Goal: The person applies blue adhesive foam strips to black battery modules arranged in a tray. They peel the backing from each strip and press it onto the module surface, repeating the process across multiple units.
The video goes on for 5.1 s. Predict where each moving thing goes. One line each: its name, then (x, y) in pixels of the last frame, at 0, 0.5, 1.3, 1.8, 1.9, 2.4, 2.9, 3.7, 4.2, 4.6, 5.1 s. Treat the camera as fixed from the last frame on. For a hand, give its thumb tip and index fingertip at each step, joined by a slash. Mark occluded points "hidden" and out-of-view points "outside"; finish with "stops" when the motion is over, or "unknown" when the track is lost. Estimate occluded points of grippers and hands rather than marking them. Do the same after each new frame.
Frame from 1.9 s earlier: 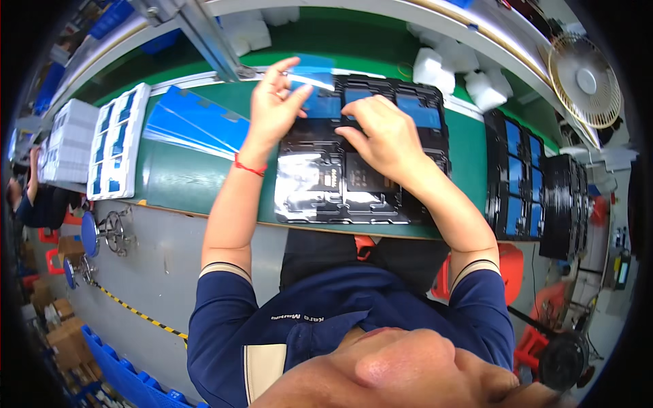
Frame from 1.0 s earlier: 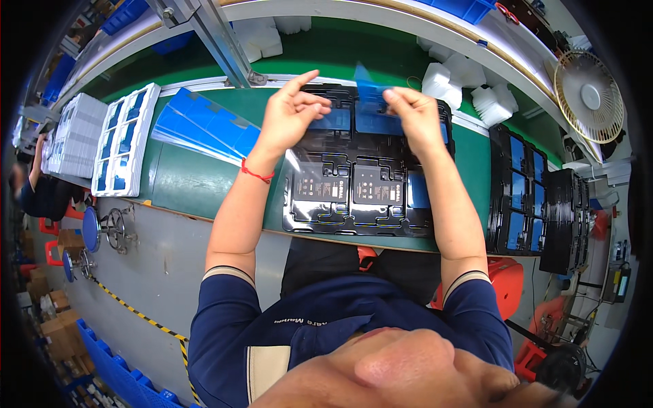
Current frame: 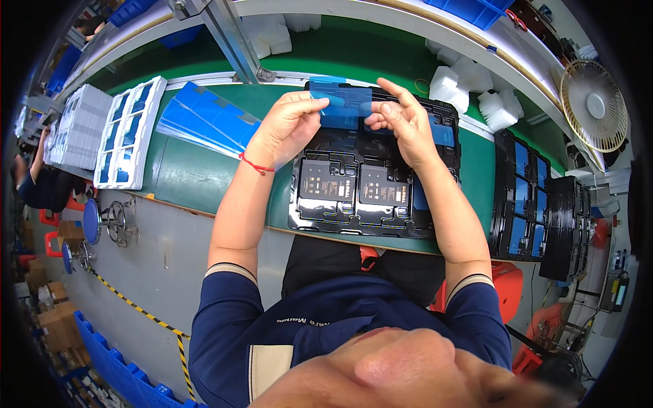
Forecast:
blue adhesive film piece: (343, 102) (369, 119) (386, 186) stops
clear backing sheet: (298, 153) (293, 152) (287, 173) (287, 173) (286, 172) (286, 168) (330, 164) (473, 270) hidden hidden hidden
left hand: (324, 95)/(316, 112) (329, 102)/(339, 101) (328, 102)/(337, 101) (327, 103)/(336, 100) (327, 100)/(336, 99) (328, 101)/(336, 99) (339, 107)/(341, 102) (268, 79)/(260, 71) (242, 125)/(217, 109) (241, 128)/(217, 112) (219, 117)/(210, 116)
right hand: (380, 105)/(378, 84) (394, 126)/(402, 129) (405, 190)/(416, 195) (404, 191)/(412, 197) (403, 191)/(412, 197) (401, 194)/(410, 197) (346, 192)/(369, 145) (489, 282)/(485, 273) (459, 258)/(460, 254) (456, 243)/(462, 245) (446, 254)/(453, 251)

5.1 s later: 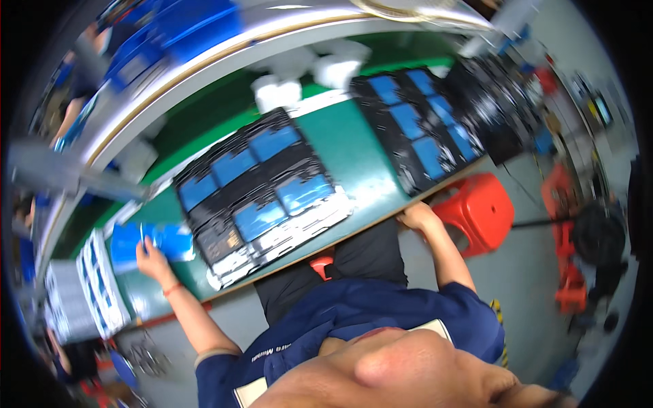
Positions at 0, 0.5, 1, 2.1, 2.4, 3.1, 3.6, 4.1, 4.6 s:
clear backing sheet: (153, 241) (170, 190) (189, 194) (196, 204) (187, 181) (196, 189) (134, 191) (140, 209) (142, 209)
blue adhesive film piece: hidden hidden hidden (205, 191) (210, 166) (213, 178) (213, 197) (225, 239) (226, 240)
left hand: (145, 237)/(141, 239) (164, 174)/(161, 176) (211, 184)/(197, 178) (180, 180)/(188, 160) (167, 185)/(162, 170) (203, 186)/(202, 184) (151, 187)/(142, 181) (151, 185)/(144, 178) (153, 184)/(147, 177)
right hand: (396, 218)/(403, 210) (252, 207)/(241, 191) (217, 174)/(213, 167) (223, 208)/(215, 206) (231, 155)/(232, 149) (223, 177)/(218, 139) (231, 188)/(238, 187) (240, 227)/(247, 226) (240, 228)/(246, 228)

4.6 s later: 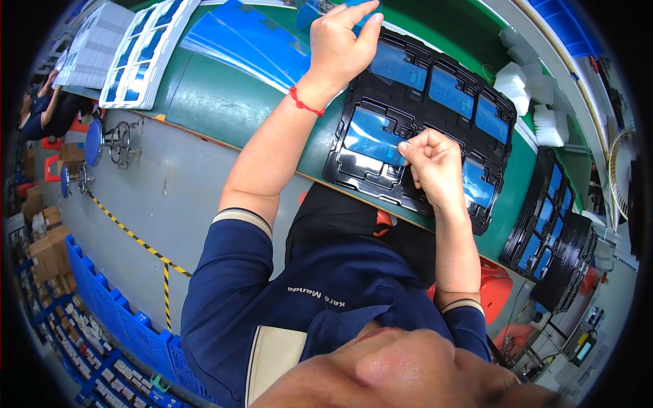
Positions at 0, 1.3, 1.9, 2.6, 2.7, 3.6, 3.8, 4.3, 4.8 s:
black tray of battery modules: (421, 128) (421, 128) (421, 128) (439, 131) (434, 128) (539, 231) (536, 229) (535, 212) (537, 215)
blue adhesive film piece: (433, 162) (433, 162) (433, 162) (436, 158) (431, 157) (532, 231) (535, 227) (537, 204) (537, 204)
clear backing sheet: (324, 12) (331, 11) (343, 5) (355, 6) (350, 7) (341, 5) (339, 5) stops
blue adhesive film piece: (375, 137) (371, 136) (375, 137) (373, 133) (369, 132) (539, 189) (548, 192) (547, 170) (548, 171)
left hand: (378, 11)/outside (382, 15)/(380, 1) (390, 33)/(388, 18) (391, 48)/(388, 35) (386, 44)/(383, 31) (370, 31)/(367, 19) unknown
right hand: (401, 143)/(407, 150) (399, 146)/(404, 152) (505, 164)/(520, 165) (515, 169)/(506, 152) (513, 166)/(506, 149) (529, 287)/(535, 283) (520, 270)/(521, 270) (523, 249)/(518, 270) (526, 252)/(524, 284)

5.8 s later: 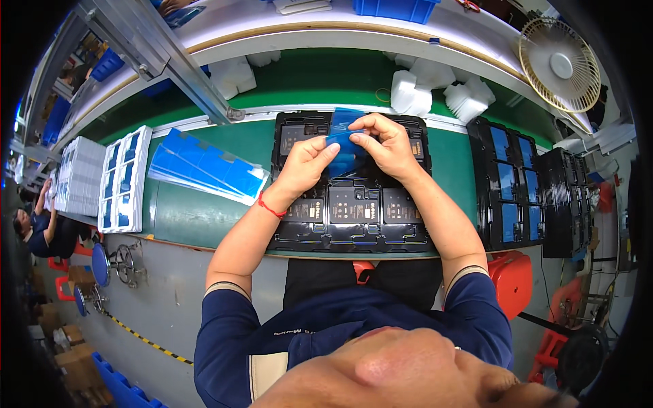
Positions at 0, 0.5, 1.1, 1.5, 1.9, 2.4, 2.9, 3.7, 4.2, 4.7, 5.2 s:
clear backing sheet: (342, 148) (319, 142) (322, 176) (319, 186) (318, 187) (318, 187) (317, 186) (317, 183) (330, 193) (321, 172) (324, 202)
blue adhesive film piece: (345, 138) (402, 89) (345, 130) (404, 134) (401, 141) (401, 142) (399, 142) (393, 144) (388, 145) stops
blue adhesive film piece: hidden hidden hidden hidden hidden hidden hidden hidden (339, 144) (402, 104) (343, 134)
blue adhesive film piece: hidden hidden hidden hidden hidden hidden hidden hidden hidden (306, 133) (318, 139)
left hand: (337, 146)/(348, 143) (316, 130)/(318, 136) (331, 147)/(328, 147) (323, 143)/(324, 135) (323, 142)/(324, 135) (322, 142)/(323, 136) (322, 141)/(323, 135) (329, 149)/(323, 111) (335, 153)/(340, 141) (315, 130)/(312, 138) (329, 146)/(324, 147)
right hand: (353, 136)/(351, 129) (425, 86)/(428, 73) (363, 134)/(368, 113) (426, 142)/(431, 144) (422, 145)/(428, 146) (421, 145)/(427, 147) (420, 147)/(424, 148) (371, 138)/(379, 111) (350, 152)/(347, 140) (414, 101)/(419, 88) (364, 132)/(367, 113)

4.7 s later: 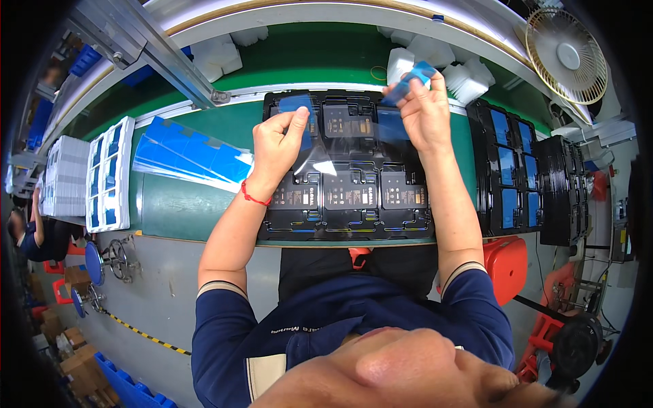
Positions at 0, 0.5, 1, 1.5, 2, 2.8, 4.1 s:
clear backing sheet: (314, 155) (318, 188) (285, 164) (287, 162) (289, 163) (292, 169) (288, 193)
blue adhesive film piece: (408, 84) (340, 115) (344, 117) (344, 120) (343, 121) (328, 118) (328, 118)
blue adhesive film piece: (297, 114) (311, 120) (276, 110) (279, 110) (282, 111) (292, 115) (322, 123)
left hand: (307, 111)/(304, 120) (322, 127)/(317, 129) (282, 107)/(280, 92) (287, 109)/(286, 93) (290, 111)/(289, 95) (301, 116)/(288, 90) (317, 132)/(305, 81)
right hand: (416, 80)/(421, 66) (361, 112)/(364, 92) (368, 115)/(376, 117) (368, 118)/(376, 120) (367, 120)/(376, 121) (357, 119)/(365, 104) (337, 126)/(334, 121)

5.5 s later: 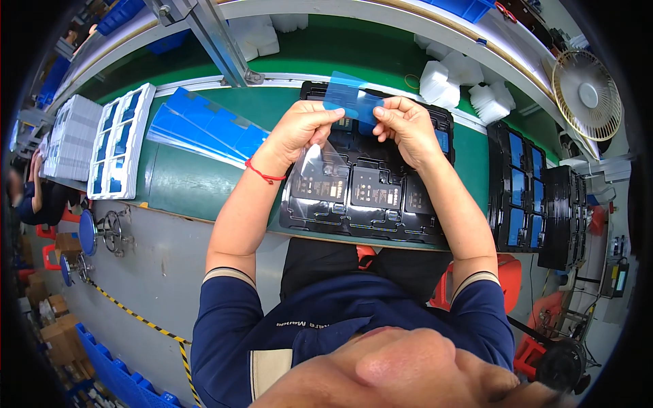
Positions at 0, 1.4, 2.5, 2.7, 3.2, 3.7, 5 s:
clear backing sheet: (318, 168) (273, 172) (288, 180) (338, 171) (479, 285) hidden hidden
blue adhesive film piece: (352, 100) (327, 113) stops
backing sheet with blue films: hidden hidden hidden hidden hidden (210, 133) (223, 131)
left hand: (341, 109)/(330, 125) (286, 118)/(294, 94) (317, 90)/(314, 77) (353, 120)/(356, 103) (266, 82)/(261, 76) (244, 136)/(223, 115) (224, 128)/(215, 122)
right hand: (377, 110)/(378, 105) (347, 111)/(355, 113) (325, 130)/(337, 99) (326, 153)/(326, 131) (494, 255)/(490, 249) (456, 265)/(454, 262) (459, 245)/(453, 232)

